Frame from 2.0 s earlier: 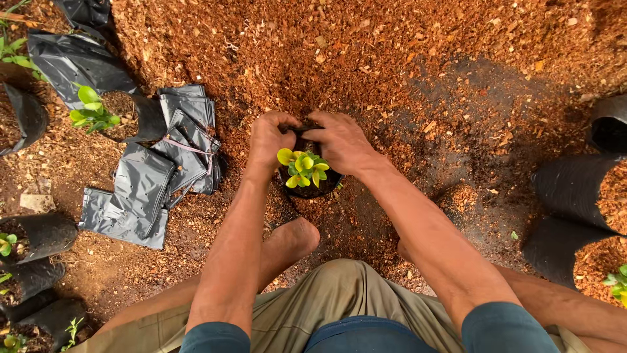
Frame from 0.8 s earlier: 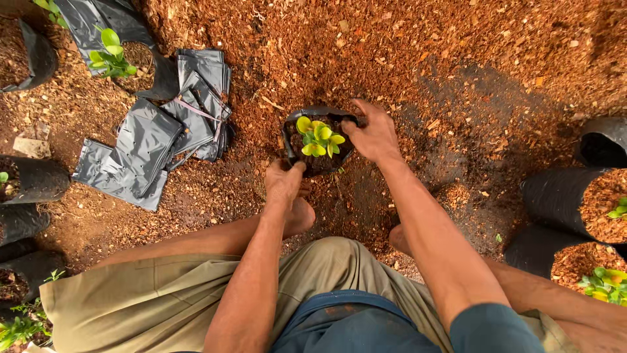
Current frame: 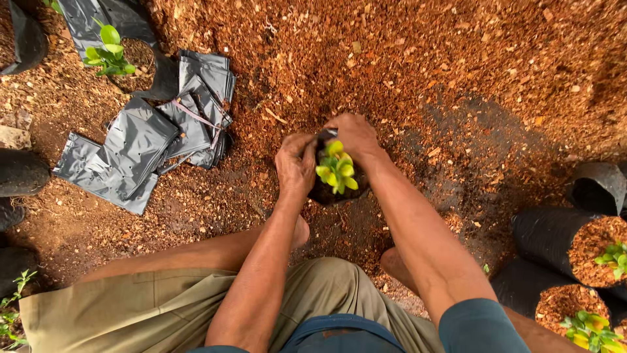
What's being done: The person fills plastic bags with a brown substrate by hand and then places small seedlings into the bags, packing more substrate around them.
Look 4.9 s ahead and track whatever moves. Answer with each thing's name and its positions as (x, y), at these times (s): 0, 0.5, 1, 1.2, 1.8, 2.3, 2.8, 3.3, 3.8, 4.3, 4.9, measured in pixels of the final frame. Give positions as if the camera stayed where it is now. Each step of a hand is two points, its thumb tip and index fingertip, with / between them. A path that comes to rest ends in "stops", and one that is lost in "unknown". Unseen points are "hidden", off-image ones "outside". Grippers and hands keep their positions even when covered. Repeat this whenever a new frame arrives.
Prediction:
black plastic bag with seedling: (336, 171) (338, 176) (337, 171) (339, 172) (336, 170) (344, 173) (342, 174) (340, 171) (346, 173) (341, 183) (340, 178)
left hand: (312, 143)/(312, 135) (318, 160)/(299, 145) (317, 159)/(305, 144) (315, 152)/(318, 143) (324, 160)/(297, 155) (340, 162)/(330, 137) (320, 148)/(323, 137) (323, 142)/(326, 138) (337, 136)/(339, 131) (327, 145)/(331, 138) (319, 152)/(303, 145)
right hand: (325, 145)/(323, 138) (355, 152)/(365, 142) (352, 164)/(355, 165) (347, 155)/(351, 153) (338, 149)/(339, 141) (353, 145)/(355, 135) (341, 89)/(341, 37) (316, 77)/(325, 34) (372, 125)/(379, 109) (355, 156)/(352, 126) (357, 167)/(347, 141)

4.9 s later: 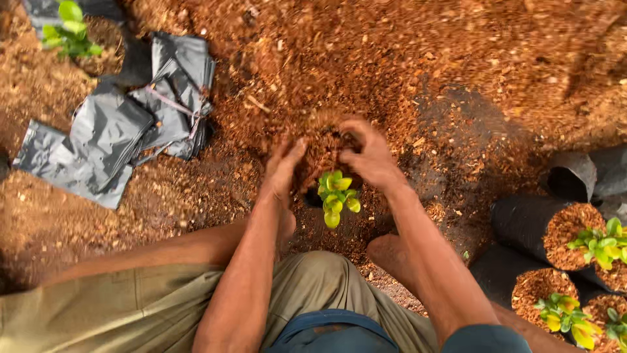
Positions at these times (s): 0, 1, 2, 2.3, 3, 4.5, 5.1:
left hand: (301, 149)/(284, 142) (310, 144)/(312, 132) (307, 148)/(311, 141) (311, 140)/(312, 135) (314, 140)/(315, 137) (310, 148)/(302, 142) (309, 149)/(321, 142)
right hand: (341, 163)/(330, 137) (339, 161)/(330, 154) (371, 142)/(375, 152) (315, 98)/(347, 89) (329, 141)/(329, 108) (356, 167)/(359, 134) (354, 166)/(342, 153)

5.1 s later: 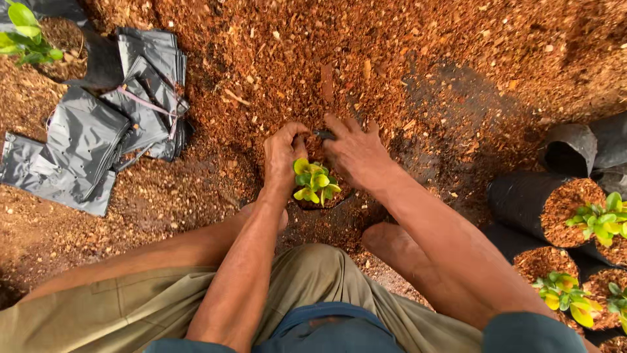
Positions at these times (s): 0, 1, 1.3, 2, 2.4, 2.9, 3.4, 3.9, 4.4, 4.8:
left hand: (294, 142)/(306, 133) (300, 139)/(307, 134) (308, 153)/(312, 130) (324, 140)/(318, 133) (326, 167)/(310, 127) (322, 175)/(322, 129) (319, 149)/(323, 130) (320, 137)/(325, 135) (322, 133)/(329, 132) (317, 159)/(290, 143)
right hand: (341, 158)/(329, 144) (331, 128)/(331, 137) (356, 123)/(364, 105) (377, 172)/(355, 149) (362, 167)/(363, 148) (344, 182)/(325, 155) (344, 176)/(349, 146) (346, 151)/(336, 147) (334, 162)/(333, 148) (345, 158)/(353, 131)

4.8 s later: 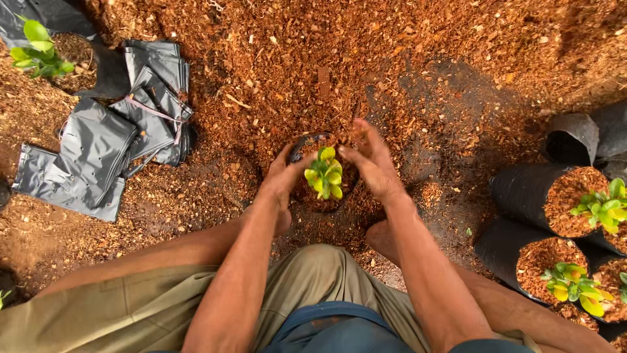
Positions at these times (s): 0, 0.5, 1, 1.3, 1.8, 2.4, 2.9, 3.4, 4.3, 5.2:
black plastic bag with seedling: (321, 173) (331, 189) (331, 179) (333, 186) (329, 184) (329, 182) (327, 180) (324, 186) (329, 185) (332, 175)
left hand: (315, 161)/(288, 147) (335, 183)/(323, 131) (314, 166)/(308, 143) (315, 166)/(313, 143) (308, 155)/(312, 142) (306, 162)/(307, 137) (304, 162)/(307, 137) (315, 153)/(313, 133) (313, 149)/(314, 136) (313, 159)/(315, 137)
right hand: (342, 159)/(350, 131) (337, 156)/(331, 149) (337, 150)/(353, 136) (334, 151)/(335, 144) (326, 147)/(326, 142) (338, 79)/(324, 63) (283, 51)/(292, 60) (313, 58)/(314, 64) (335, 177)/(330, 146) (349, 177)/(371, 131)

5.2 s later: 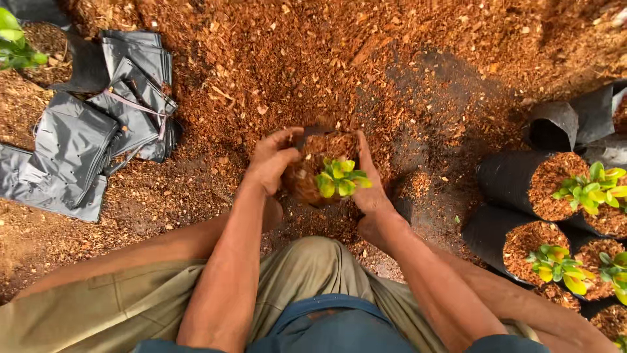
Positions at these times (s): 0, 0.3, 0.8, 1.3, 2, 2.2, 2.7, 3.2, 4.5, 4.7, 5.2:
black plastic bag with seedling: (322, 168) (324, 174) (324, 165) (325, 177) (319, 182) (327, 173) (316, 174) (324, 167) (315, 172) (318, 172) (321, 179)
left hand: (303, 152)/(305, 130) (301, 153)/(311, 140) (303, 142)/(287, 136) (304, 143)/(313, 138) (311, 149)/(316, 141) (316, 146)/(321, 141) (310, 143)/(310, 130) (311, 144)/(291, 134) (301, 165)/(300, 134) (310, 161)/(302, 132) (319, 183)/(309, 133)
right hand: (339, 170)/(360, 124) (358, 183)/(337, 145) (345, 147)/(349, 126) (349, 177)/(334, 147) (338, 163)/(351, 172) (342, 151)/(346, 146) (340, 159)/(350, 159) (345, 147)/(349, 120) (306, 108)/(286, 87) (325, 125)/(323, 107) (333, 188)/(356, 142)

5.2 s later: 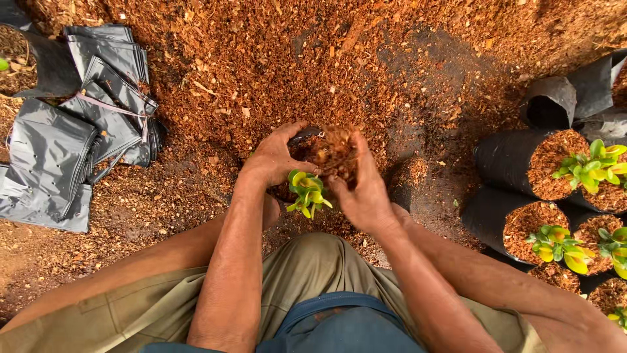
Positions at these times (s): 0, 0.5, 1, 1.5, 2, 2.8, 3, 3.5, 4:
black plastic bag with seedling: (318, 172) (311, 175) (313, 166) (313, 160) (310, 155) (314, 164) (318, 165) (318, 165) (311, 161)
left hand: (317, 176)/(303, 124) (311, 168)/(291, 127) (304, 131)/(314, 120) (299, 139)/(291, 121) (305, 126)/(311, 118) (296, 132)/(304, 123) (297, 137)/(282, 121) (283, 152)/(279, 123) (280, 151)/(275, 123)
right hand: (332, 182)/(353, 132) (328, 177)/(327, 142) (350, 168)/(339, 152) (332, 158)/(351, 122) (337, 152)/(330, 134) (333, 160)/(318, 136) (327, 164)/(318, 131) (355, 138)/(346, 157) (289, 109)/(284, 76)

